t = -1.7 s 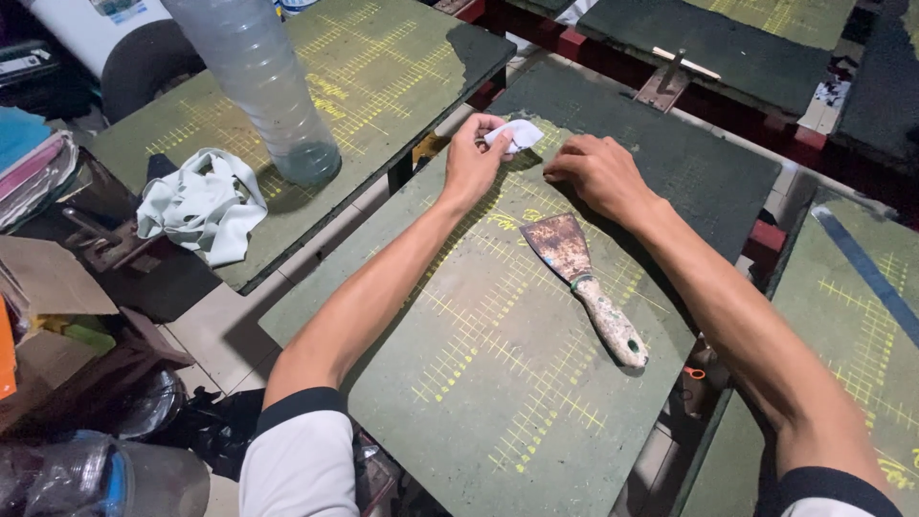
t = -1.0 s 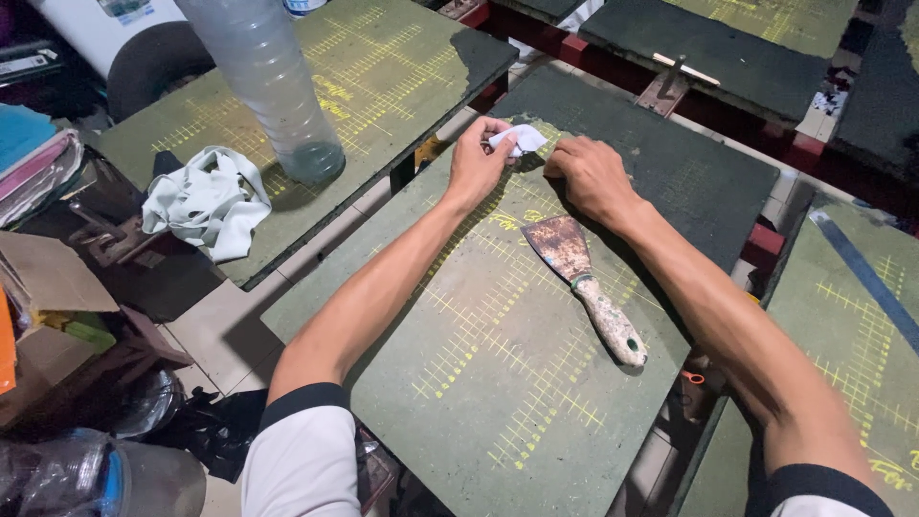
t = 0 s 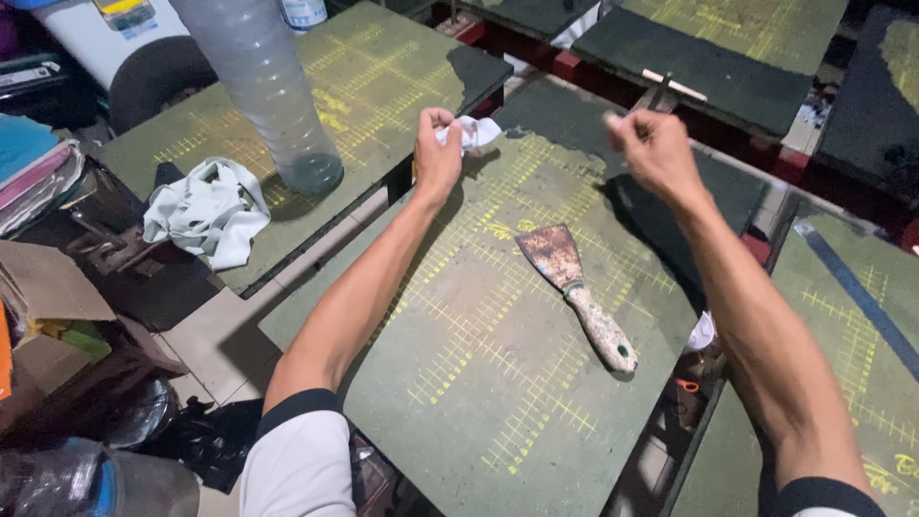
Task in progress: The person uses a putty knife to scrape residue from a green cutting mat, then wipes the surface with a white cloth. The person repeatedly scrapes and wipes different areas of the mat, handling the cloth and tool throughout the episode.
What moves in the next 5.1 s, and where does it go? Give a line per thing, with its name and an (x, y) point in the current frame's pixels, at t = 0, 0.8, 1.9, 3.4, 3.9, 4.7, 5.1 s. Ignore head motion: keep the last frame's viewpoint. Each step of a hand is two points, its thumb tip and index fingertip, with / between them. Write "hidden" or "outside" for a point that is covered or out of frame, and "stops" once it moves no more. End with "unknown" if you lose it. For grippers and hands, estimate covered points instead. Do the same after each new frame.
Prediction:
putty knife with worn white handle: (574, 292) (574, 292) (574, 292) (553, 218) (559, 227) (569, 225) (578, 218)
small white cloth: (474, 132) (470, 156) (461, 164) stops
left hand: (460, 127)/(453, 123) (470, 136)/(480, 134) (502, 155)/(486, 121) (530, 194)/(537, 196) (534, 209)/(535, 210) (536, 208)/(535, 204) (535, 202)/(533, 203)
right hand: (608, 119)/(608, 142) (660, 103)/(675, 74) (655, 214)/(638, 163) (560, 210)/(540, 190) (565, 219)/(550, 203) (567, 219)/(551, 202) (564, 212)/(544, 194)

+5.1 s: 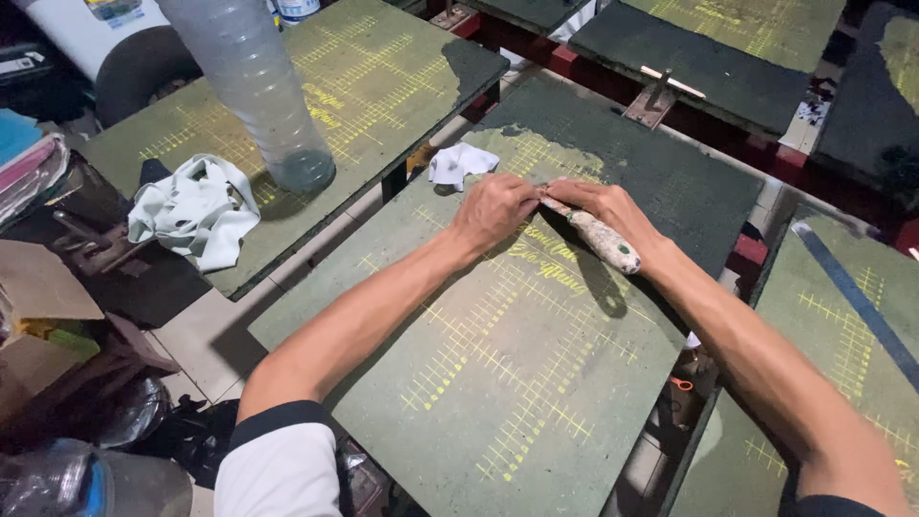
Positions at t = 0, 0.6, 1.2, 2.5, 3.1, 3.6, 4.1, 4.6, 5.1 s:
putty knife with worn white handle: (577, 218) (584, 215) (586, 215) (587, 209) (581, 208) (583, 209) (581, 207) (581, 207) (603, 186)
left hand: (533, 201)/(532, 202) (538, 205)/(521, 178) (537, 207)/(521, 181) (539, 207)/(523, 174) (539, 208)/(528, 175) (540, 208)/(528, 173) stops
right hand: (564, 214)/(543, 194) (574, 214)/(552, 194) (574, 213)/(555, 192) (575, 203)/(553, 191) (575, 209)/(555, 189) (572, 209)/(553, 190) (572, 208)/(551, 187) (567, 209)/(550, 188) (580, 176)/(569, 165)

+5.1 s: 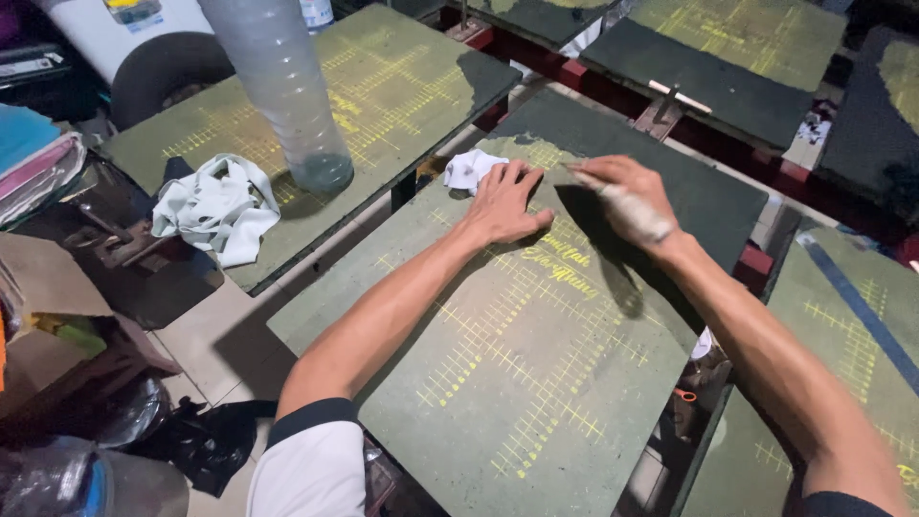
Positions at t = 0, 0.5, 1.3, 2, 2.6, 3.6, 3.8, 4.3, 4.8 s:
putty knife with worn white handle: (612, 194) (623, 123) (605, 132) (603, 131) (604, 129) (627, 118) (580, 132) (541, 182) (518, 182)
small white cloth: (470, 169) (470, 169) (470, 169) (470, 169) (470, 169) (493, 163) (493, 165) (485, 181) (491, 229)
left hand: (552, 214)/(542, 175) (558, 218)/(551, 190) (554, 217)/(543, 190) (573, 222)/(538, 177) (572, 226)/(538, 178) (504, 182)/(488, 166) (480, 181)/(475, 173) (491, 147)/(497, 149) (487, 203)/(489, 187)
right hand: (590, 182)/(579, 172) (605, 129)/(614, 130) (567, 167)/(597, 153) (568, 162)/(595, 151) (568, 160)/(591, 149) (592, 135)/(611, 135) (579, 155)/(579, 148) (547, 195)/(557, 186) (492, 223)/(494, 225)

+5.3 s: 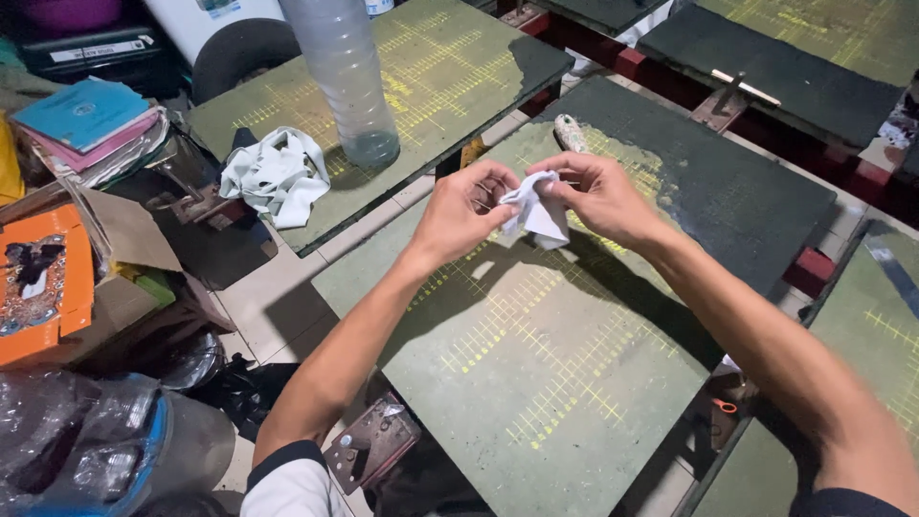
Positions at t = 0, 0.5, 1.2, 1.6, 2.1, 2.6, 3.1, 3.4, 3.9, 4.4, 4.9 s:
small white cloth: (536, 208) (528, 212) (546, 189) (509, 226) (505, 226) (504, 252) (511, 222) (500, 231) (507, 216) (522, 222) (533, 197)
left hand: (515, 210)/(518, 183) (531, 213)/(515, 191) (508, 207)/(502, 198) (498, 279)/(491, 211) (513, 309)/(486, 213) (513, 304)/(487, 210) (518, 300)/(478, 208) (515, 297)/(478, 207) (516, 299)/(479, 208) (523, 230)/(521, 197) (515, 185)/(514, 187)
right hand: (542, 189)/(531, 165) (526, 192)/(532, 176) (544, 183)/(545, 180) (523, 236)/(515, 224) (517, 230)/(506, 225) (515, 265)/(501, 258) (509, 234)/(501, 232) (509, 237)/(497, 235) (523, 210)/(509, 219) (527, 208)/(528, 209) (561, 166)/(560, 169)

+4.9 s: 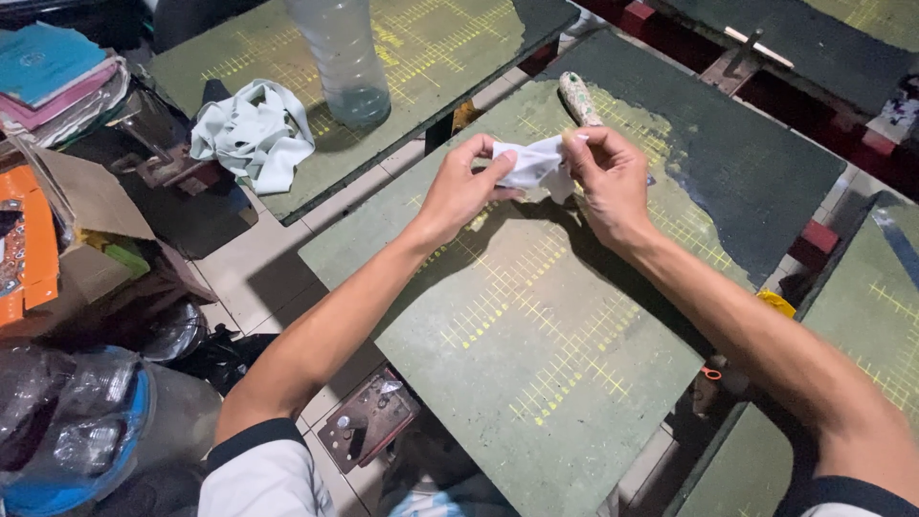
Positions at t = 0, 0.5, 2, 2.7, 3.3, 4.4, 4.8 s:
small white cloth: (534, 165) (535, 190) (525, 191) (526, 196) hidden hidden hidden
left hand: (515, 152)/(513, 155) (537, 167)/(538, 168) (503, 276)/(485, 170) (504, 276)/(486, 169) (507, 277)/(486, 170) (508, 271)/(479, 161) (506, 275)/(479, 162)
right hand: (565, 132)/(564, 135) (558, 141)/(562, 127) (510, 201)/(502, 184) (507, 197)/(506, 197) (503, 193)/(498, 192) (497, 213)/(491, 214) (506, 186)/(500, 192)

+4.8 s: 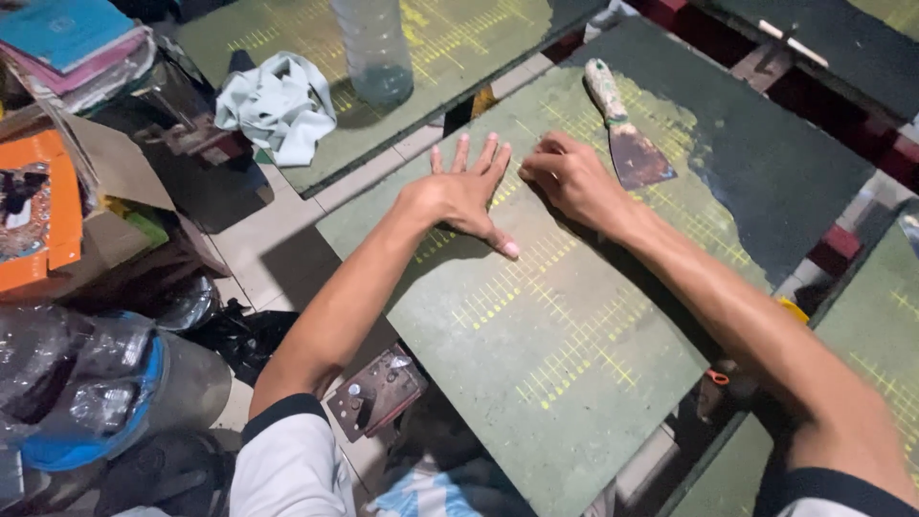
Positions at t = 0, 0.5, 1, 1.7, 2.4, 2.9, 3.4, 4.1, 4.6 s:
right hand: (533, 172)/(526, 177) (528, 192)/(516, 203) (532, 191)/(518, 200) (527, 197)/(512, 208) (530, 202)/(505, 210) (550, 175)/(529, 175) (534, 179)/(521, 180) (521, 175)/(529, 180) (520, 195)/(525, 200)

